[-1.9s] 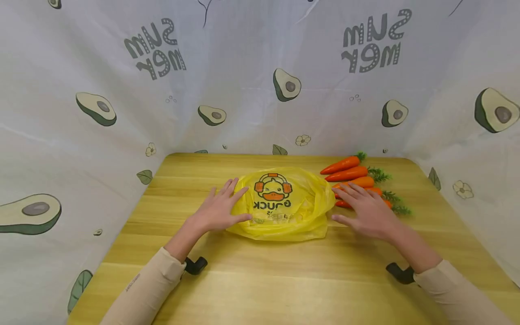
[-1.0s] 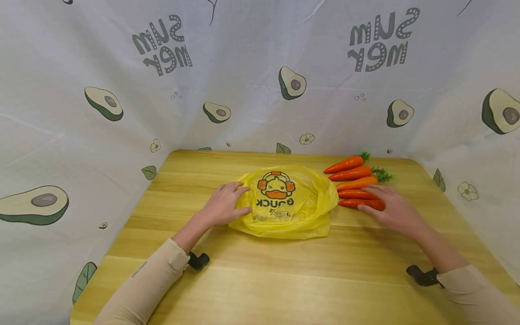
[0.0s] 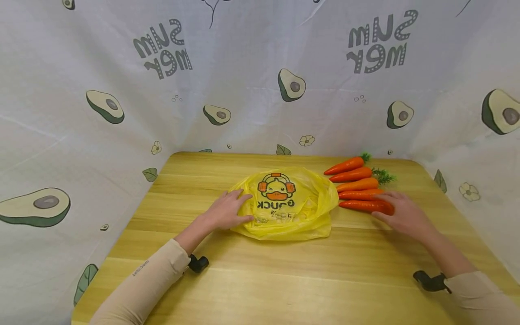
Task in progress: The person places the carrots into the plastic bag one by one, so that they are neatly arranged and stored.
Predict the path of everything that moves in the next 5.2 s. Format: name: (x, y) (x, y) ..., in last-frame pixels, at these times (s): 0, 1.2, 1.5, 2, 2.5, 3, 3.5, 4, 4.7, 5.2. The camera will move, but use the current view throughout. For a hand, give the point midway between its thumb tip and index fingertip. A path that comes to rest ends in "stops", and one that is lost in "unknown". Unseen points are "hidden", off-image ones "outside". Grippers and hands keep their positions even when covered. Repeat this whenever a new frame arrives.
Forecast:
orange carrot: (368, 207) (368, 210) (369, 209) (369, 209) (368, 210) (369, 208) (371, 201) (372, 188) (352, 179) (335, 177)
right hand: (383, 206) (386, 211) (387, 211) (387, 211) (386, 213) (387, 211) (386, 204) (390, 191) (369, 182) (350, 181)

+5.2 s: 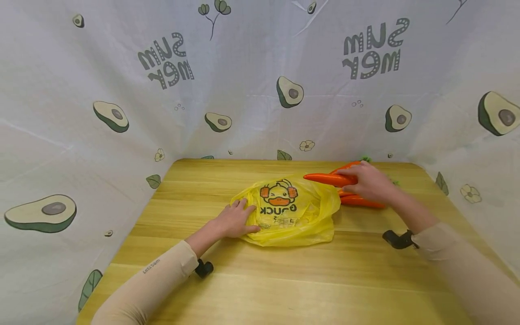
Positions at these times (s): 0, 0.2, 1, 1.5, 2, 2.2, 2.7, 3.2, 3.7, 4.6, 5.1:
orange carrot: (332, 180) (326, 179) (302, 179) (285, 187) (281, 191) (282, 189) (282, 186) stops
right hand: (349, 183) (342, 182) (318, 180) (303, 188) (298, 191) (299, 190) (298, 185) (299, 183) (299, 182) (299, 182) (309, 173)

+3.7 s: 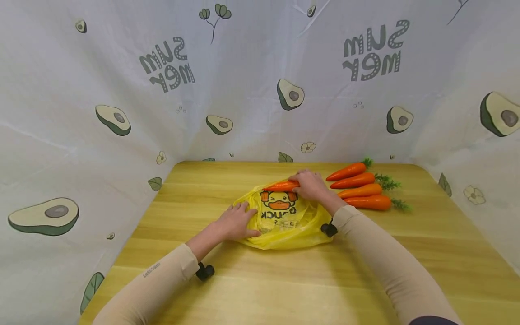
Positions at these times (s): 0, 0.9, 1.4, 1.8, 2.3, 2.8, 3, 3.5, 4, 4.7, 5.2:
right hand: (300, 184) (300, 184) (310, 175) (321, 176) (339, 184) (358, 190) (360, 192) (371, 196) (382, 198) (388, 202) (389, 204)

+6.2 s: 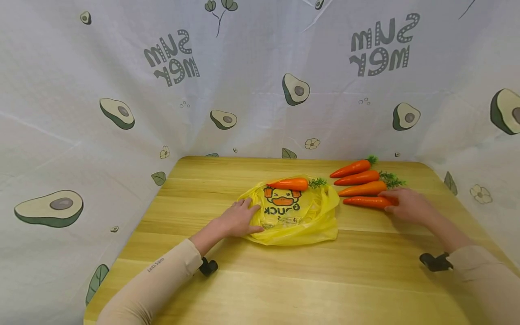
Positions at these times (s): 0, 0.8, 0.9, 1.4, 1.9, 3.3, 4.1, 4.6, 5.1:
orange carrot: (371, 202) (371, 193) (370, 192) (358, 183) (345, 180) (295, 184) (287, 190) stops
right hand: (395, 202) (393, 196) (392, 194) (380, 186) (366, 181) (314, 184) (306, 189) stops

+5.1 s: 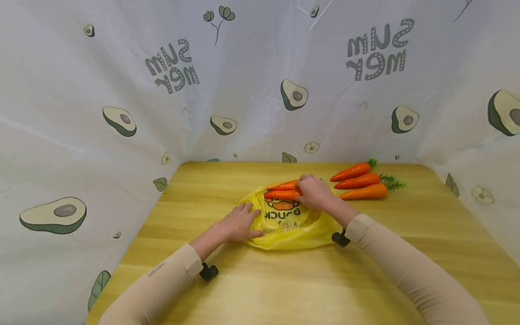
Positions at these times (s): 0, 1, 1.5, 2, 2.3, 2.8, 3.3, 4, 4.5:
right hand: (305, 196) (307, 194) (307, 196) (312, 189) (320, 184) (337, 178) (351, 177) (364, 180) (372, 183)

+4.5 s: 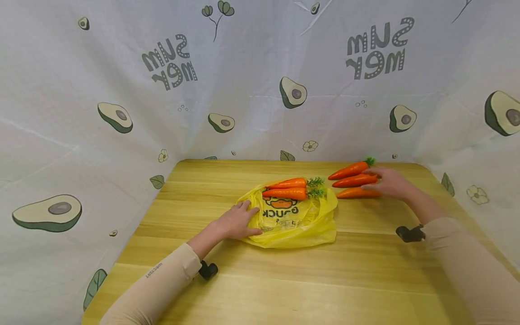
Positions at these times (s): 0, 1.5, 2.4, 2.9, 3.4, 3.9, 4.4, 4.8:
light orange carrot: (361, 192) (361, 190) (362, 191) (363, 187) (362, 182) (357, 180) (347, 179) (337, 182)
right hand: (371, 182) (382, 190) (383, 190) (385, 187) (384, 182) (376, 180) (366, 180) (354, 183)

